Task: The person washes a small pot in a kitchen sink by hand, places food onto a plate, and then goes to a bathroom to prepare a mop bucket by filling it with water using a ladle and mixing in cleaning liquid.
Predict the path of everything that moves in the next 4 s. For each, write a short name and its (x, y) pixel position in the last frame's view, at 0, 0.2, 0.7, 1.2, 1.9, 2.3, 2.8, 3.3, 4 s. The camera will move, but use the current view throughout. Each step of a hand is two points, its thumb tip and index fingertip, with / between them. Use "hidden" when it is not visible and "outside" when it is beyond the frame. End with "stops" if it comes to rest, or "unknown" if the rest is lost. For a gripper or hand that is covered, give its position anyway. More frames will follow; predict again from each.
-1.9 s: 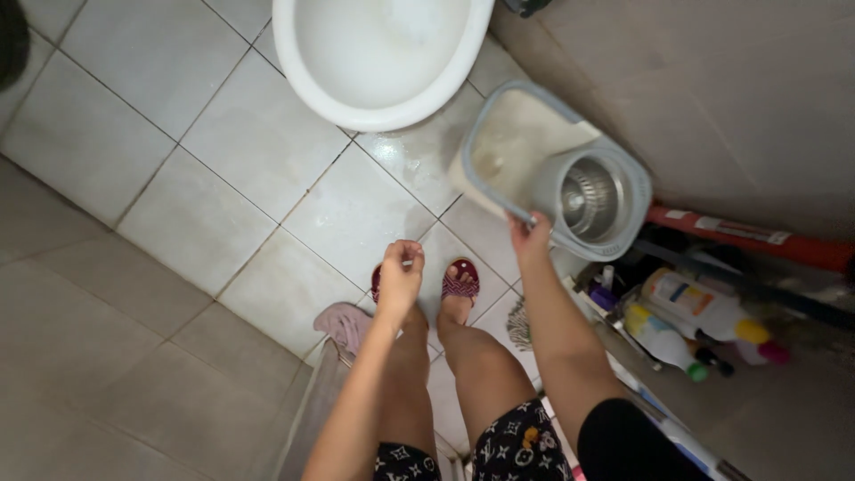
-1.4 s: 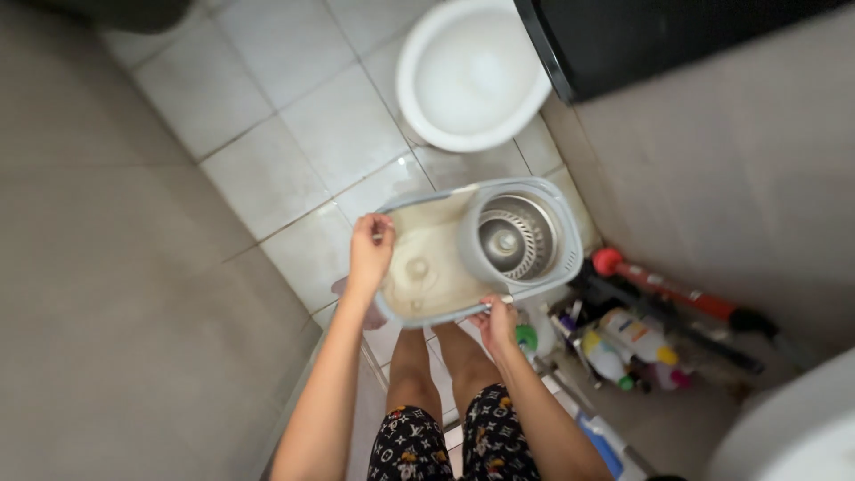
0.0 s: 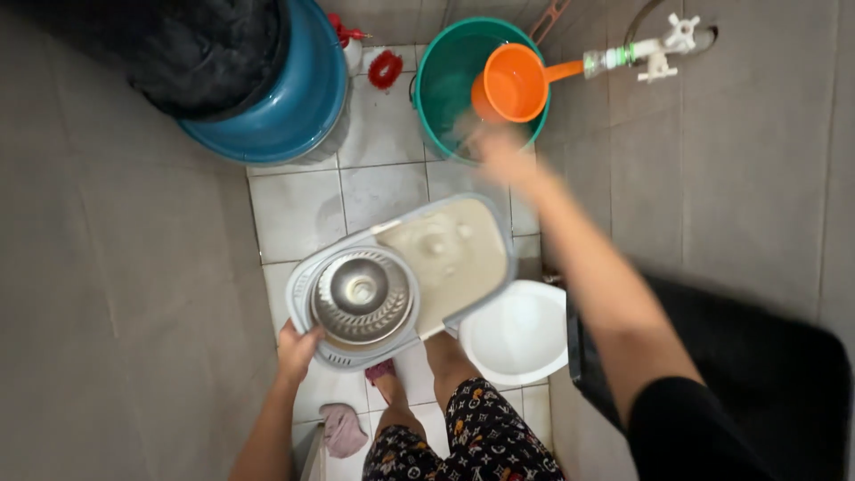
gray and cream spin mop bucket: (401, 281) (380, 262) (364, 217) (362, 206) (368, 189) (370, 188) (362, 183) stops
orange plastic ladle: (513, 84) (513, 84) (513, 84) (522, 88) (506, 95) (468, 110) (431, 115) (452, 118) (460, 123)
left hand: (319, 329)/(314, 314) (319, 319)/(309, 309) (341, 284)/(330, 286) (350, 269)/(343, 275) (373, 241)/(366, 255) (378, 232)/(370, 244) (371, 191)/(368, 198) (392, 140)/(375, 158) (392, 142)/(374, 161)
right hand: (491, 164)/(486, 145) (672, 50)/(699, 32) (623, 93)/(623, 72) (532, 133)/(522, 117) (506, 140)/(519, 130) (471, 146)/(476, 150) (441, 150)/(448, 159) (459, 155)/(466, 163) (462, 161)/(468, 171)

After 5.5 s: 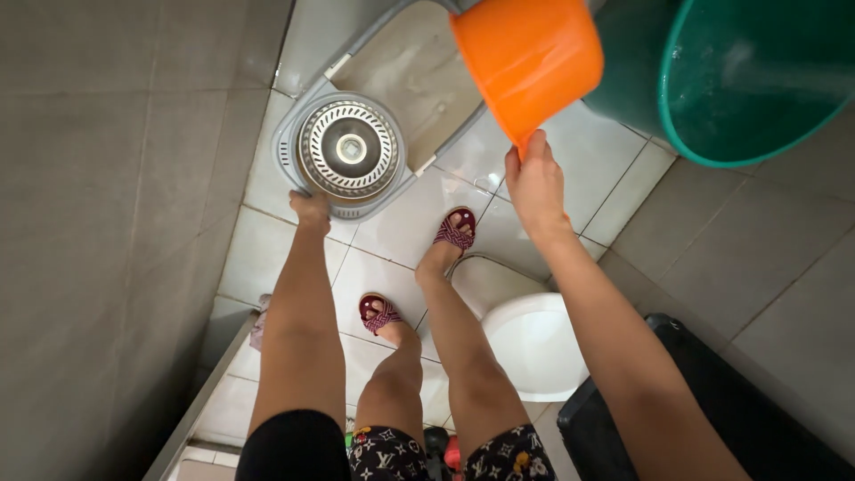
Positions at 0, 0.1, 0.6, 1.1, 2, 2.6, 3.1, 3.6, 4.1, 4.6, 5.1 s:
gray and cream spin mop bucket: (385, 107) (386, 108) (398, 97) (389, 89) stops
orange plastic ladle: (529, 60) (554, 61) (798, 74) (758, 74) (603, 84) (582, 46) (827, 50) (747, 84) (727, 67) (833, 64) (697, 63)
left hand: (325, 189)/(302, 189) (327, 192)/(303, 191) (319, 160)/(296, 147) (331, 152)/(292, 123) (387, 207)/(369, 184) (404, 207)/(387, 185) (481, 160)/(470, 141) (577, 117)/(571, 105) (519, 143)/(514, 134) (515, 124)/(512, 113) (491, 79)/(492, 80)
right hand: (514, 149)/(527, 142) (527, 146)/(536, 139) (740, 128)/(767, 121) (733, 130)/(710, 136) (586, 168)/(597, 161) (581, 162)/(601, 128) (773, 129)/(771, 126) (784, 110)/(767, 115) (684, 104)/(675, 119) (740, 149)/(723, 174) (628, 172)/(629, 189)

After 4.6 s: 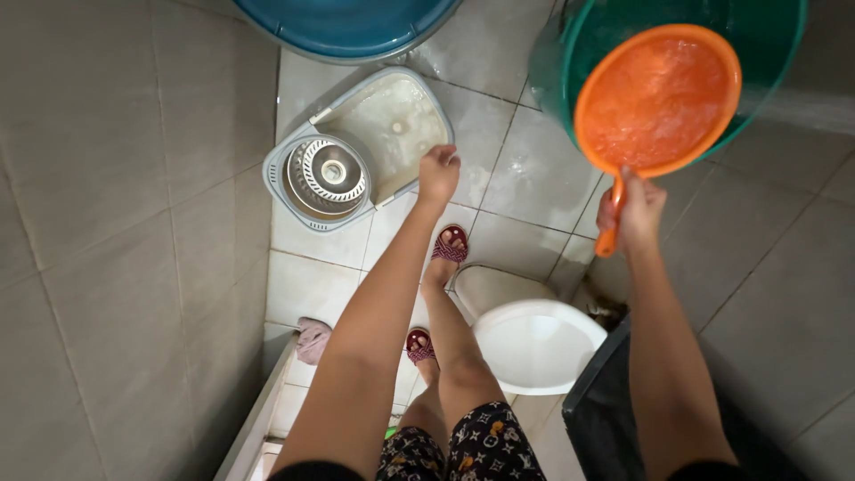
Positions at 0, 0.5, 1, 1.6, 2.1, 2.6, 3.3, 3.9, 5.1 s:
orange plastic ladle: (657, 102) (506, 142) (452, 129) (645, 107) (571, 180) (523, 312) hidden hidden hidden
left hand: (455, 159)/(454, 149) (430, 124)/(431, 124) (417, 124)/(411, 108) (367, 174)/(366, 163) (290, 249)/(292, 257) (259, 433)/(214, 419) (310, 407)/(285, 419) (313, 449)/(296, 472) outside
right hand: (625, 167)/(617, 190) (516, 207)/(525, 219) (481, 200)/(500, 208) (653, 133)/(643, 141) (570, 186)/(574, 173) (310, 365)/(306, 358) (305, 384)/(305, 383) (302, 407)/(300, 407) (414, 471)/(412, 471)

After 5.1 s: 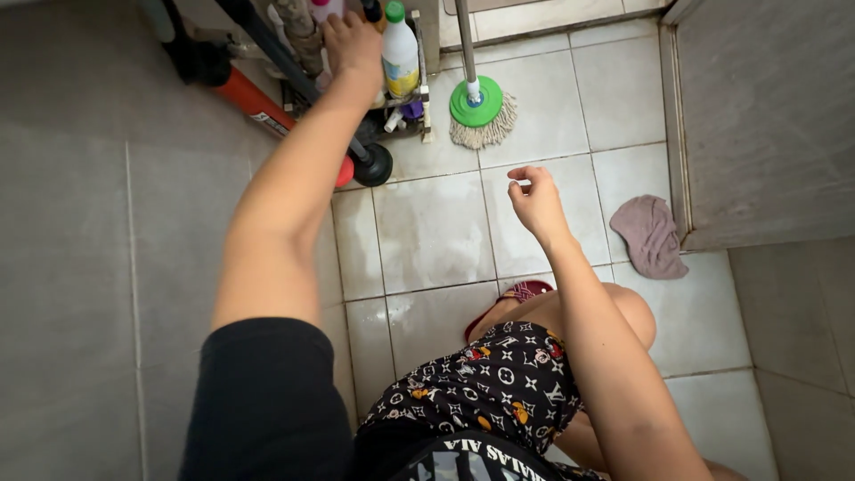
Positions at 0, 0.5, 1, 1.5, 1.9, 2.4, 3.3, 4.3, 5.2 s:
white bottle with yellow cap: hidden (493, 180) (497, 193) (493, 198) (493, 210) (492, 216) hidden (564, 269) (564, 269)
pink cleaning liquid bottle: (327, 13) (327, 13) (323, 27) (344, 40) (342, 22) (481, 107) outside outside outside
left hand: (359, 56)/(357, 31) (491, 164)/(502, 144) (361, 14)/outside (324, 3)/outside outside outside outside outside outside
right hand: (513, 185)/(512, 177) (485, 191)/(505, 143) (487, 195)/(510, 178) (487, 209)/(499, 204) (490, 217)/(503, 213) (497, 231)/(513, 203) outside outside outside

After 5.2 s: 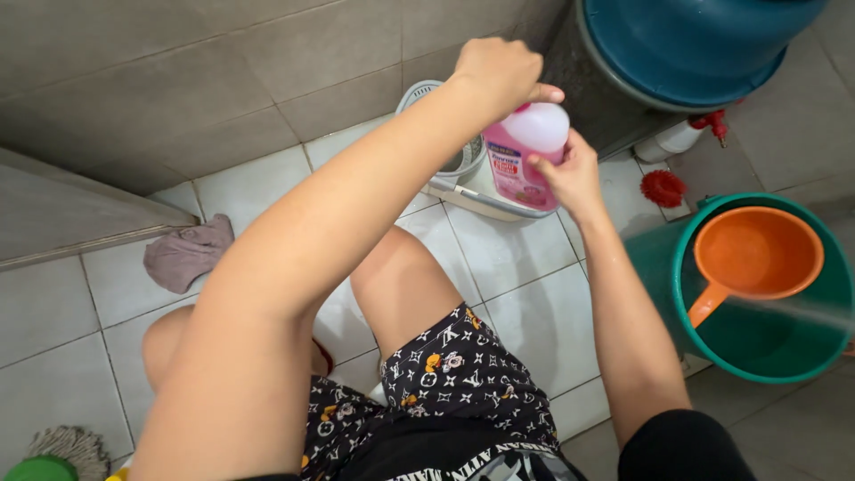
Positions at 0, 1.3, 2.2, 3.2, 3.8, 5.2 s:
pink cleaning liquid bottle: (526, 156) (584, 194) (614, 175) (618, 172) (614, 168) (575, 196)
pink bottle cap: (521, 106) (550, 131) (559, 131) (560, 129) (552, 128) (568, 135)
left hand: (549, 103)/(517, 82) (551, 147)/(553, 121) (561, 147)/(562, 121) (563, 146)/(564, 121) (554, 143)/(553, 119) (566, 146)/(580, 126)
right hand: (527, 153)/(541, 132) (581, 202)/(599, 192) (604, 183)/(629, 168) (609, 181)/(634, 165) (612, 173)/(628, 159) (572, 201)/(587, 193)

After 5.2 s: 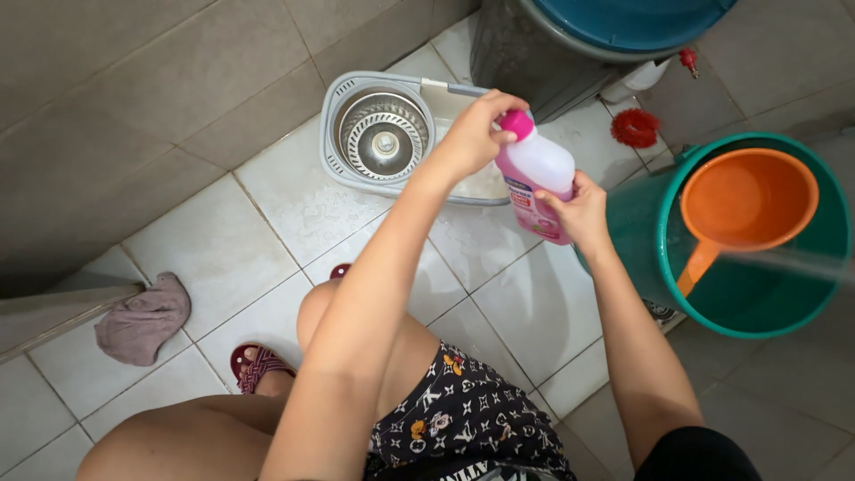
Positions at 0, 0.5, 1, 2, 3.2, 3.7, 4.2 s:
pink cleaning liquid bottle: (538, 184) (527, 185) (514, 184) (375, 179) outside outside outside
pink bottle cap: (516, 124) (513, 135) (496, 124) (308, 108) outside outside hidden
left hand: (516, 138)/(527, 111) (510, 150)/(530, 80) (507, 135)/(489, 110) (340, 135)/(298, 43) outside outside outside
right hand: (535, 192)/(551, 176) (523, 194)/(542, 175) (512, 185)/(528, 161) (388, 169)/(390, 134) outside outside outside

